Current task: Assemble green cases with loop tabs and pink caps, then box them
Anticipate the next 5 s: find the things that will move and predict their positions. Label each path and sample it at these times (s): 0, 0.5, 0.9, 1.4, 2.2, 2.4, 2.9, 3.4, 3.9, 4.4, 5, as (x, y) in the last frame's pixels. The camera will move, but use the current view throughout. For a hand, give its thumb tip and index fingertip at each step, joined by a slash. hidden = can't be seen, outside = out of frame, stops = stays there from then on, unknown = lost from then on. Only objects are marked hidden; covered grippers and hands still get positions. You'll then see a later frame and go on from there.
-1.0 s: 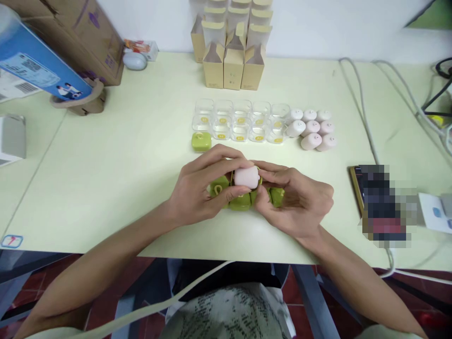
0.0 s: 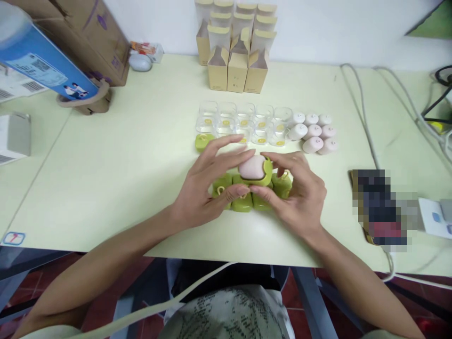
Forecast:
green case with loop tab: (263, 175) (239, 170) (202, 165) (203, 161) stops
green case with loop tab: (222, 182) (222, 182) (222, 182) (222, 182) (222, 182) (223, 185) (218, 144) (239, 173) (236, 181) stops
pink rounded cap: (313, 145) (313, 145) (313, 145) (313, 145) (313, 145) (316, 146) (336, 127) (264, 181) (254, 186) (252, 184) (251, 184)
left hand: (246, 189)/(257, 162) (234, 181)/(247, 158) (202, 172)/(199, 161) (202, 167)/(199, 157) (213, 182)/(248, 183) (212, 178)/(242, 185) (219, 165)/(228, 134) (243, 190)/(251, 156) (238, 191)/(249, 171) (238, 196)/(246, 169) (240, 198)/(243, 168)
right hand: (249, 182)/(261, 152) (257, 187)/(264, 153) (274, 172)/(264, 167) (278, 173)/(263, 176) (307, 157)/(329, 137) (302, 151)/(320, 141) (321, 143)/(332, 125) (262, 187)/(266, 162) (259, 189)/(255, 170) (263, 187)/(257, 170) (259, 189)/(257, 168)

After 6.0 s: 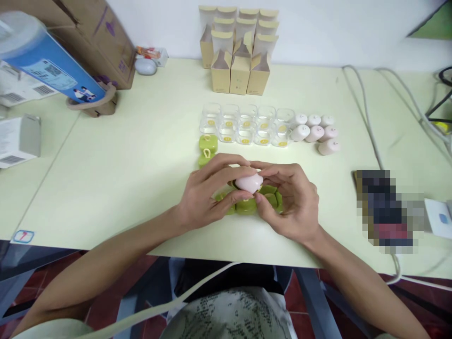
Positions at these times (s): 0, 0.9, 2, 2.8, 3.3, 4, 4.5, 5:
green case with loop tab: (257, 186) (257, 180) (225, 144) (224, 145) (227, 155) (226, 151) (225, 144) (226, 143)
pink rounded cap: (248, 183) (244, 172) hidden hidden hidden hidden hidden hidden
left hand: (255, 198)/(259, 173) (246, 191)/(252, 156) (203, 141)/(203, 139) (230, 187)/(232, 178) (227, 169)/(226, 166) (215, 141)/(219, 140) (206, 140)/(204, 137) (202, 138)/(200, 131)
right hand: (252, 198)/(260, 176) (247, 195)/(257, 165) (233, 150)/(225, 143) (320, 117)/(319, 108) (337, 133)/(326, 129) (235, 155)/(223, 137) (237, 149)/(223, 141) (242, 138)/(230, 120)

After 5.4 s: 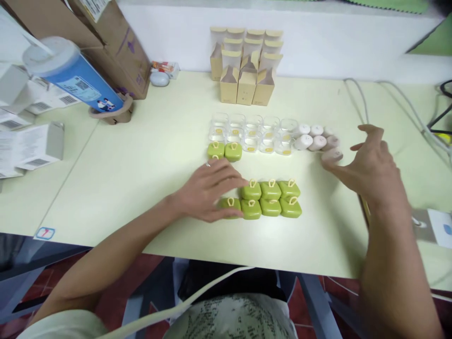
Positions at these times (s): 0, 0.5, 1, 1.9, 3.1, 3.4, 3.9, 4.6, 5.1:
green case with loop tab: (231, 207) (224, 169) (244, 178) (246, 188) (265, 187) (264, 188) (269, 177) (234, 171) (231, 168)
pink rounded cap: (331, 157) (307, 167) (267, 182) (261, 188) (254, 191) (253, 190) (257, 174) hidden hidden
left hand: (243, 212)/(247, 184) (234, 190)/(242, 167) (250, 201)/(252, 161) (256, 209)/(256, 173) (264, 204)/(269, 185) (261, 201)/(268, 186) (250, 197)/(259, 181) (219, 176)/(219, 167) (217, 175)/(217, 167)

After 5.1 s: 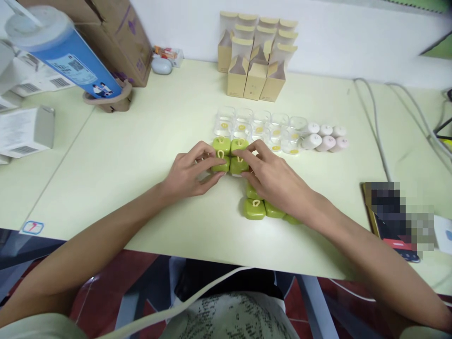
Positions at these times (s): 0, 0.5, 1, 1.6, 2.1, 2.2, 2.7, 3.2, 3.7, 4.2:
green case with loop tab: (252, 191) (252, 191) (255, 189) (245, 171) (252, 180) (251, 181) (253, 185) (253, 187) (250, 185) (268, 186)
whitish rounded cap: (311, 141) (311, 141) (314, 143) (289, 170) (273, 180) (273, 181) (274, 185) (275, 188) (269, 183) (258, 186)
left hand: (223, 171)/(224, 163) (224, 179)/(229, 170) (253, 183)/(272, 192) (252, 183)/(254, 155) (262, 196)/(268, 164) (263, 196)/(269, 166) (267, 207)/(270, 168) (262, 198)/(268, 170) (264, 201)/(260, 172) (271, 205)/(270, 176)
right hand: (247, 172)/(232, 160) (304, 170)/(302, 140) (309, 148)/(312, 143) (284, 183)/(290, 158) (275, 189)/(272, 172) (276, 189)/(272, 173) (277, 194)/(277, 176) (274, 199)/(278, 177) (264, 209)/(269, 171) (267, 197)/(268, 181)

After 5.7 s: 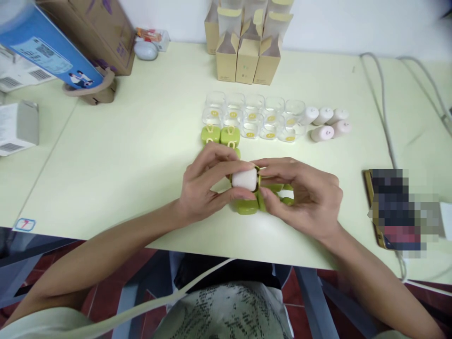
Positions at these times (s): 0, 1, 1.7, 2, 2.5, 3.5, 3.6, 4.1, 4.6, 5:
green case with loop tab: (258, 177) (253, 142) (249, 138) (249, 138) (249, 144) (250, 138) stops
left hand: (255, 198)/(253, 166) (206, 129)/(201, 126) (204, 129)/(204, 129) (205, 128)/(205, 127) (207, 129)/(204, 127) (204, 131)/(206, 129) stops
right hand: (255, 194)/(255, 173) (256, 150)/(248, 135) (255, 147)/(248, 138) (251, 147)/(246, 132) (267, 146)/(261, 138) (257, 133)/(250, 139) (256, 133)/(249, 138) (254, 133)/(248, 127) (256, 132)/(251, 136) (256, 132)/(250, 131)

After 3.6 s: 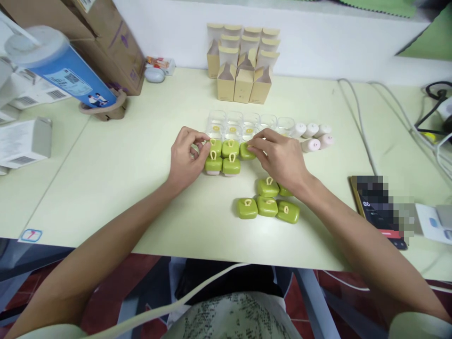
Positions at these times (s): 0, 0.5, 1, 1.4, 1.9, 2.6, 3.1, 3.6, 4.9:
green case with loop tab: (247, 208) (247, 208) (247, 208) (247, 208) (247, 208) (247, 208) (247, 206) (245, 207) (241, 187)
pink rounded cap: (311, 145) (311, 145) (311, 145) (311, 145) (311, 145) (311, 145) (311, 145) hidden (258, 187)
left hand: (208, 144)/(210, 142) (208, 143)/(209, 140) (208, 143)/(209, 141) (208, 143)/(209, 140) (208, 144)/(209, 139) (207, 142)/(206, 136) (247, 216)/(263, 205) (243, 216)/(269, 197) (260, 215)/(248, 177)
right hand: (254, 146)/(248, 149) (252, 145)/(247, 140) (254, 144)/(250, 148) (254, 145)/(249, 143) (256, 141)/(249, 143) (252, 142)/(256, 134) (306, 148)/(308, 136) unknown

